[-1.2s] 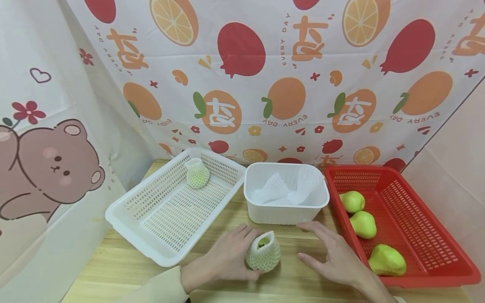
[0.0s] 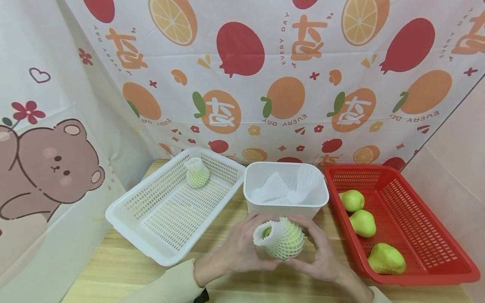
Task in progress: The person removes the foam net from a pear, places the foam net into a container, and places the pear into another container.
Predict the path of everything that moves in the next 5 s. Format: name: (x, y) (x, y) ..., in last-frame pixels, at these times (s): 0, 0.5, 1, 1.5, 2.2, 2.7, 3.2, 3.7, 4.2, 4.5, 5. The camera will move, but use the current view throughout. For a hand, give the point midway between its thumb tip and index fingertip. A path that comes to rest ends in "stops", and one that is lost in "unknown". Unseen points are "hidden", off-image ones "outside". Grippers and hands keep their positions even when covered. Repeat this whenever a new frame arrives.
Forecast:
green pear: (284, 240) (284, 240) (286, 241) (291, 240) (291, 245) (288, 249) (282, 249) (278, 248) (277, 247) (278, 247) (282, 249)
white foam net: (280, 238) (279, 238) (281, 240) (282, 239) (281, 244) (279, 248) (275, 248) (270, 248) stops
right hand: (275, 240) (272, 240) (273, 243) (278, 242) (281, 248) (276, 254) (272, 254) (273, 254) (278, 245) (273, 249) (269, 251)

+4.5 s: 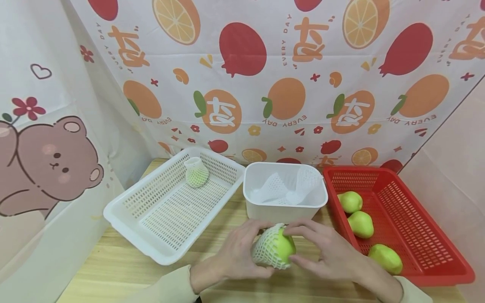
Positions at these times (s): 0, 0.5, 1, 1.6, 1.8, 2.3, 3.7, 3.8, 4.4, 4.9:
green pear: (277, 247) (282, 248) (288, 248) (303, 244) (314, 243) (335, 242) (362, 237) (363, 237) (365, 234) (376, 226)
white foam net: (267, 247) (270, 248) (275, 247) (266, 239) (265, 233) (266, 217) (275, 175) (276, 175) (280, 186) (280, 186)
left hand: (262, 249) (265, 249) (266, 247) (256, 241) (252, 235) (253, 218) (269, 174) (268, 174) (262, 181) (261, 194)
right hand: (273, 248) (269, 250) (274, 252) (293, 248) (302, 247) (321, 246) (349, 242) (349, 242) (351, 239) (362, 231)

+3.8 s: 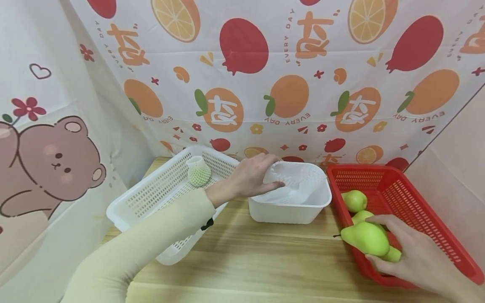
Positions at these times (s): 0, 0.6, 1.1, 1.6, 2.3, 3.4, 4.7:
green pear: (368, 238) (370, 236) (381, 228) (394, 222) (392, 230) (379, 238) (375, 240)
white foam net: (278, 175) (283, 186) stops
left hand: (270, 174) (264, 181) (263, 194) (259, 209) (252, 228) (248, 232) (244, 231)
right hand: (353, 243) (356, 240) (367, 232) (380, 228) (377, 234) (364, 241) (359, 232)

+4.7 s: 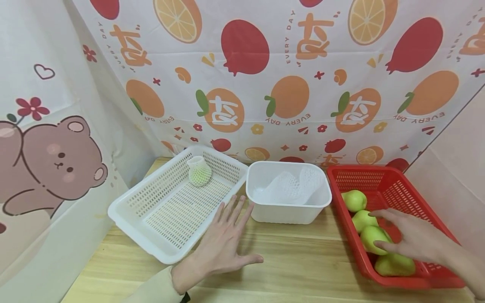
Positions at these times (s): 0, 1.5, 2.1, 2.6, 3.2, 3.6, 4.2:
left hand: (244, 231) (196, 190) (177, 171) (178, 167) (181, 167) (179, 171) (180, 172)
right hand: (359, 232) (304, 233) (294, 234) (292, 235) (291, 232) stops

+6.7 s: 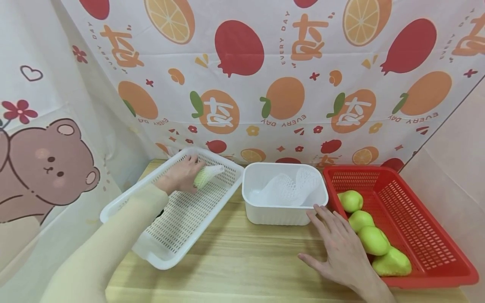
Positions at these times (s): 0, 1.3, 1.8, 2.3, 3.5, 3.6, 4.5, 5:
green pear: (203, 178) (217, 180) (230, 194) (236, 218) (246, 261) (246, 261) (250, 259) (257, 255)
white foam net: (208, 175) (222, 175) (235, 188) (241, 213) (251, 255) (251, 256) (255, 255) (262, 251)
left hand: (187, 179) (204, 181) (219, 193) (227, 219) (233, 260) (233, 261) (237, 259) (246, 254)
right hand: (291, 233) (291, 233) (292, 231) (291, 232) (288, 234) (289, 235) (285, 237) (276, 244)

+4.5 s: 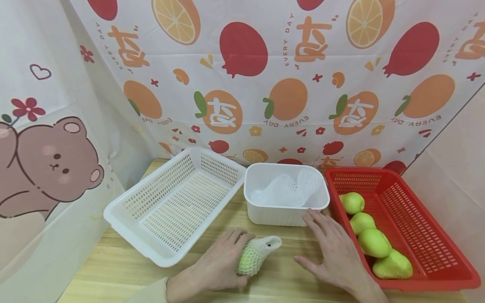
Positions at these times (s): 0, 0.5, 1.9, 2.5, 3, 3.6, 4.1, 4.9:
green pear: (251, 258) (258, 254) (275, 248) (282, 246) (293, 244) (292, 244) (283, 249) (274, 257)
white foam net: (256, 254) (263, 250) (277, 245) (282, 243) (289, 243) (284, 245) (275, 253) (270, 258)
left hand: (239, 258) (248, 253) (261, 248) (256, 248) (249, 248) (254, 252) (263, 251) (264, 255)
right hand: (286, 236) (277, 243) (262, 247) (269, 246) (281, 247) (279, 247) (269, 252) (260, 263)

